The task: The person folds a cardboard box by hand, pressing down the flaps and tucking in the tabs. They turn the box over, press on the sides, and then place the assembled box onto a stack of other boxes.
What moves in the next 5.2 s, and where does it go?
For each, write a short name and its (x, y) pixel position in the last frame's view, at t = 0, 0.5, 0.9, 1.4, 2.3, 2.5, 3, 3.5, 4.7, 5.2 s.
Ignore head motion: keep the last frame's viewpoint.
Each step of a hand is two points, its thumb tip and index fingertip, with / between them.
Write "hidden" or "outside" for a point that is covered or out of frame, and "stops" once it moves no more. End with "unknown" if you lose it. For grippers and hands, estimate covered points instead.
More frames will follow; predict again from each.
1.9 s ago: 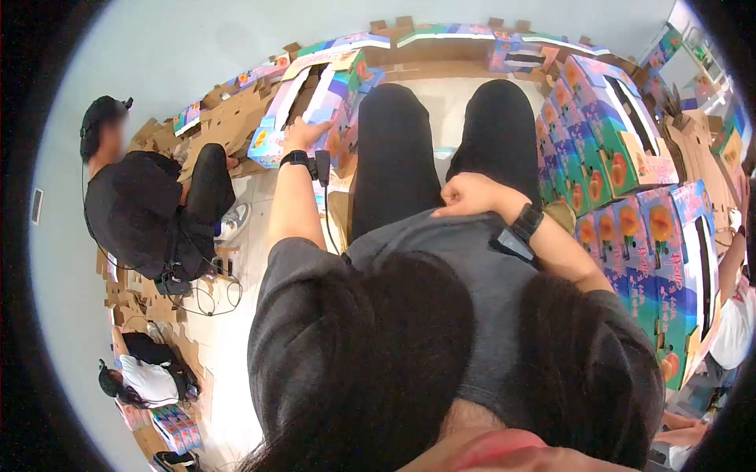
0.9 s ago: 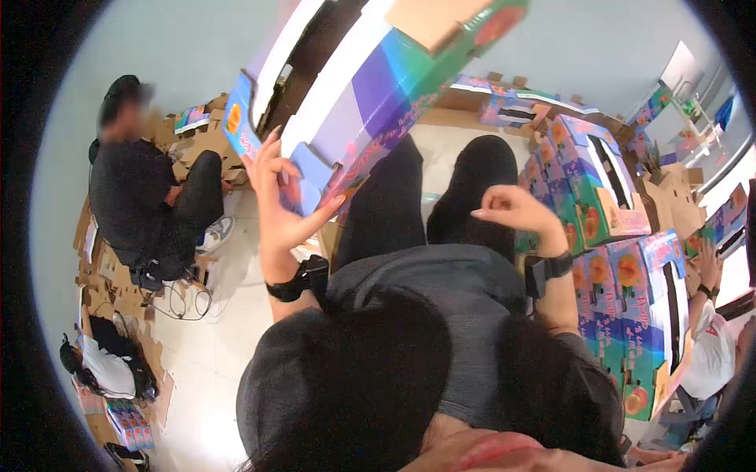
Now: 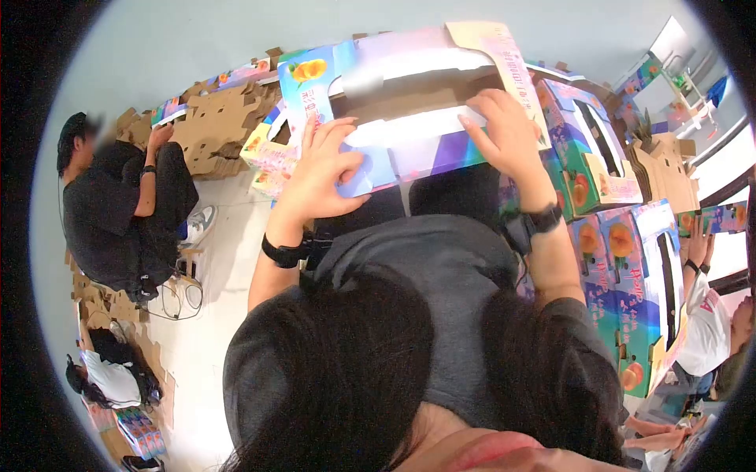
colorful peach-print cardboard box: (411, 109) (411, 112) (416, 111) (424, 125) (436, 141) (438, 147) (442, 147) (431, 144) (437, 158) (439, 155)
left hand: (361, 193)/(338, 179) (396, 177)/(367, 159) (433, 155)/(419, 123) (436, 194)/(430, 157) (435, 217)/(436, 195) (433, 219)/(432, 199) (429, 216)/(427, 196) (417, 215)/(428, 203) (377, 216)/(289, 107) (372, 198)/(317, 134)
right hand: (462, 123)/(474, 105) (459, 131)/(474, 116) (458, 134)/(475, 118) (506, 170)/(512, 158) (522, 202)/(530, 98) (566, 219)/(546, 123) (496, 234)/(498, 127) (397, 200)/(412, 82) (426, 220)/(408, 90) (401, 200)/(396, 95)

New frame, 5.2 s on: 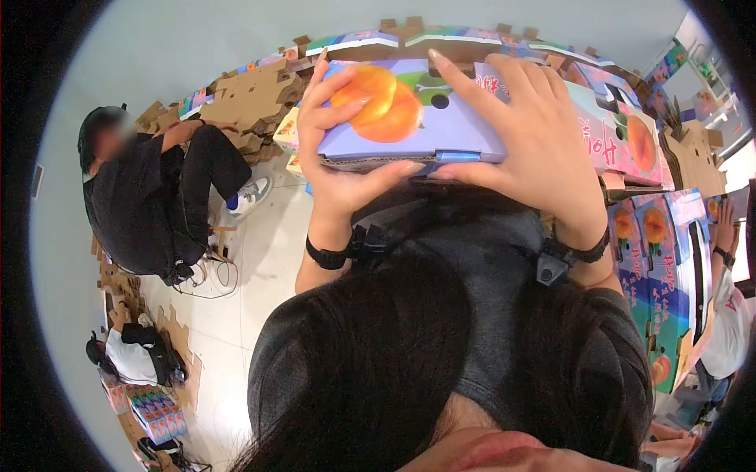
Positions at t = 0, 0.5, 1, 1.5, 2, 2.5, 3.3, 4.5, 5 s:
colorful peach-print cardboard box: (484, 120) (483, 118) (498, 106) (503, 127) (485, 106) (490, 94) (472, 107) (463, 109) (467, 97)
left hand: (417, 164)/(362, 98) (410, 138)/(364, 91) (407, 103)/(362, 64) (408, 175)/(350, 108) (367, 161)/(291, 72) (406, 147)/(359, 98) (403, 133)/(382, 84) (326, 129)/(343, 128) (322, 139)/(332, 133)
right hand: (446, 166)/(441, 61) (447, 147)/(451, 53) (670, 165)/(690, 117) (605, 214)/(643, 110) (603, 148)/(631, 86) (583, 49)/(586, 40) (535, 73)/(542, 25) (586, 177)/(565, 163) (585, 177)/(576, 146)

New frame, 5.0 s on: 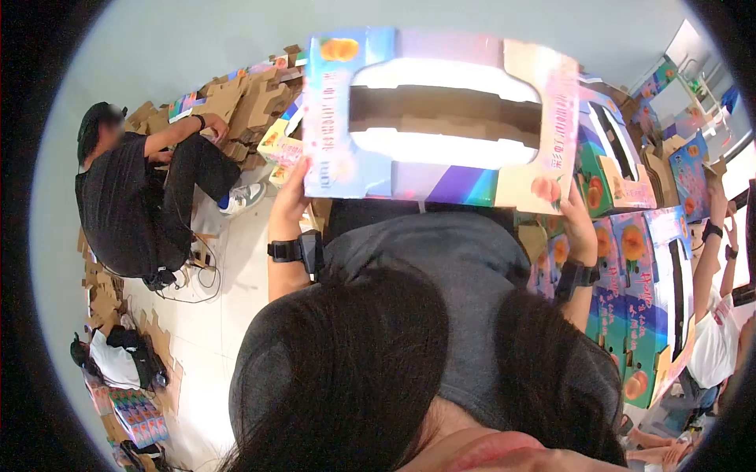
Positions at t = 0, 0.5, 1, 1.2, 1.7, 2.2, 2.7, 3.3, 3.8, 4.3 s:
colorful peach-print cardboard box: (443, 118) (436, 123) (429, 170) (427, 201) (409, 220) (407, 136) (418, 126) (428, 140) (437, 150) (435, 155)
left hand: (301, 156)/(312, 149) (311, 203)/(310, 166) (292, 194)/(291, 165) (292, 195)/(292, 166) (278, 198)/(282, 171) (254, 188)/(265, 165) (252, 157)/(277, 147) (251, 154)/(289, 152) (355, 171)/(324, 119) (405, 213)/(404, 157)
right hand: (560, 198)/(553, 166) (534, 203)/(529, 179) (548, 225)/(545, 211) (551, 222)/(549, 205) (538, 226)/(539, 206) (528, 213)/(528, 190) (571, 167)/(550, 156) (569, 184)/(554, 170) (546, 192)/(571, 165) (485, 234)/(492, 171)

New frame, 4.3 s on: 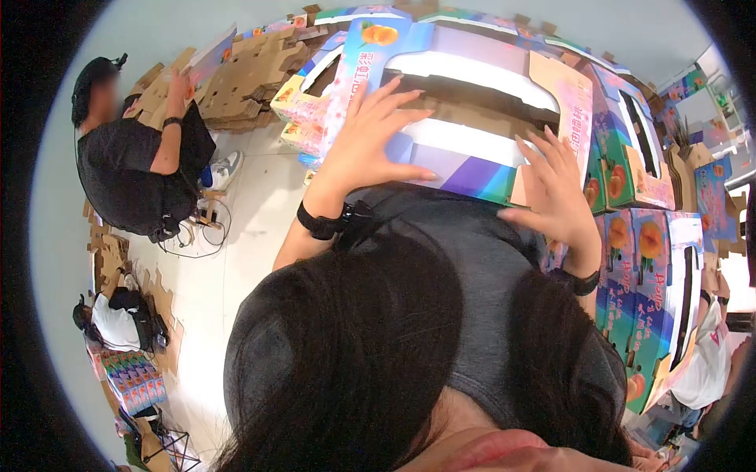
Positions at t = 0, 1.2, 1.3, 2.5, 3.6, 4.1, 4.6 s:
colorful peach-print cardboard box: (463, 116) (466, 128) (463, 137) (469, 138) (500, 133) (497, 136) (495, 127)
left hand: (425, 175)/(429, 116) (430, 209)/(427, 153) (427, 212)/(426, 165) (425, 208)/(428, 170) (429, 76)/(427, 56) (435, 82)/(429, 58) (391, 121)/(328, 44)
right hand: (508, 206)/(522, 141) (558, 120)/(567, 68) (564, 137)/(580, 87) (562, 154)/(597, 110) (571, 154)/(605, 117) (572, 159)/(605, 120) (583, 155)/(619, 118)

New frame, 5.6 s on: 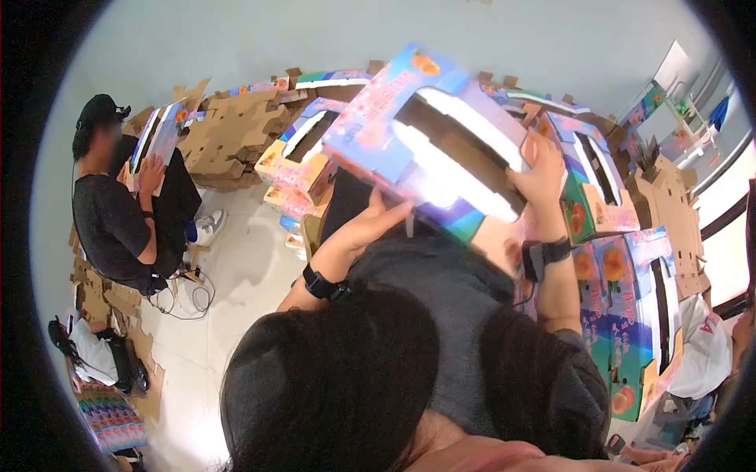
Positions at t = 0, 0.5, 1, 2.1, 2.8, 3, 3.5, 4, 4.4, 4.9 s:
colorful peach-print cardboard box: (439, 153) (371, 116) (389, 132) (459, 125) (440, 110) (447, 81) (448, 73) (621, 72) (608, 121) (597, 149)
left hand: (402, 202)/(388, 178) (297, 210)/(312, 167) (303, 208)/(321, 173) (403, 231)/(379, 161) (403, 199)/(367, 147) (427, 180)/(385, 126) (438, 211)/(420, 139) (303, 169)/(295, 140) (287, 168)/(288, 157) (307, 177)/(308, 167)
right hand: (512, 167)/(531, 132) (487, 162)/(560, 132) (505, 230)/(519, 145) (522, 199)/(513, 175) (392, 222)/(442, 131) (390, 178)/(465, 95) (432, 172)/(481, 101) (573, 71)/(603, 34) (603, 143)/(621, 112) (594, 168)/(604, 143)

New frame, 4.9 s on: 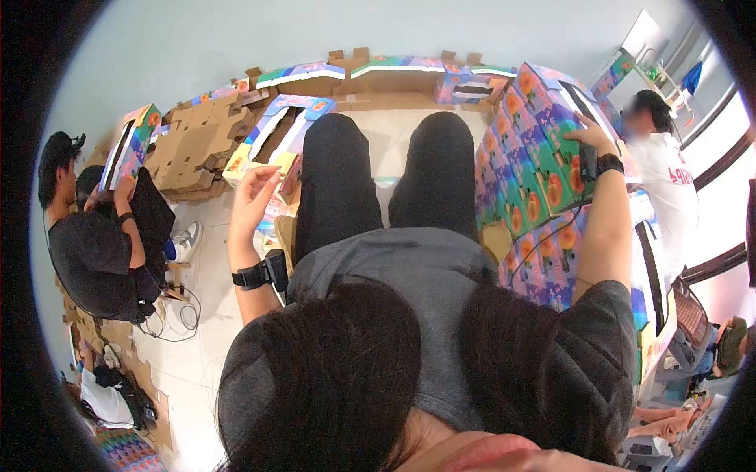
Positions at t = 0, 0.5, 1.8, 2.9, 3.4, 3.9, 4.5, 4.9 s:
colorful peach-print cardboard box: (569, 118) (582, 133) stops
colorful peach-print cardboard box: (279, 139) (279, 139) (301, 100) (325, 36) (410, 52) (406, 115) (409, 109) (408, 115)
left hand: (275, 179)/(275, 168) (281, 186)/(265, 175) (298, 180)/(276, 145) (308, 130)/(279, 88) (358, 171)/(332, 78) (333, 205)/(360, 161) (400, 151)/(387, 123) (393, 158)/(380, 140)
right hand: (567, 137)/(576, 112) (413, 121)/(399, 94) (387, 198)/(407, 196) (381, 187)/(397, 188) (531, 167)/(542, 179) (438, 167)/(449, 144) (432, 144)/(450, 141) (432, 154)/(446, 145)

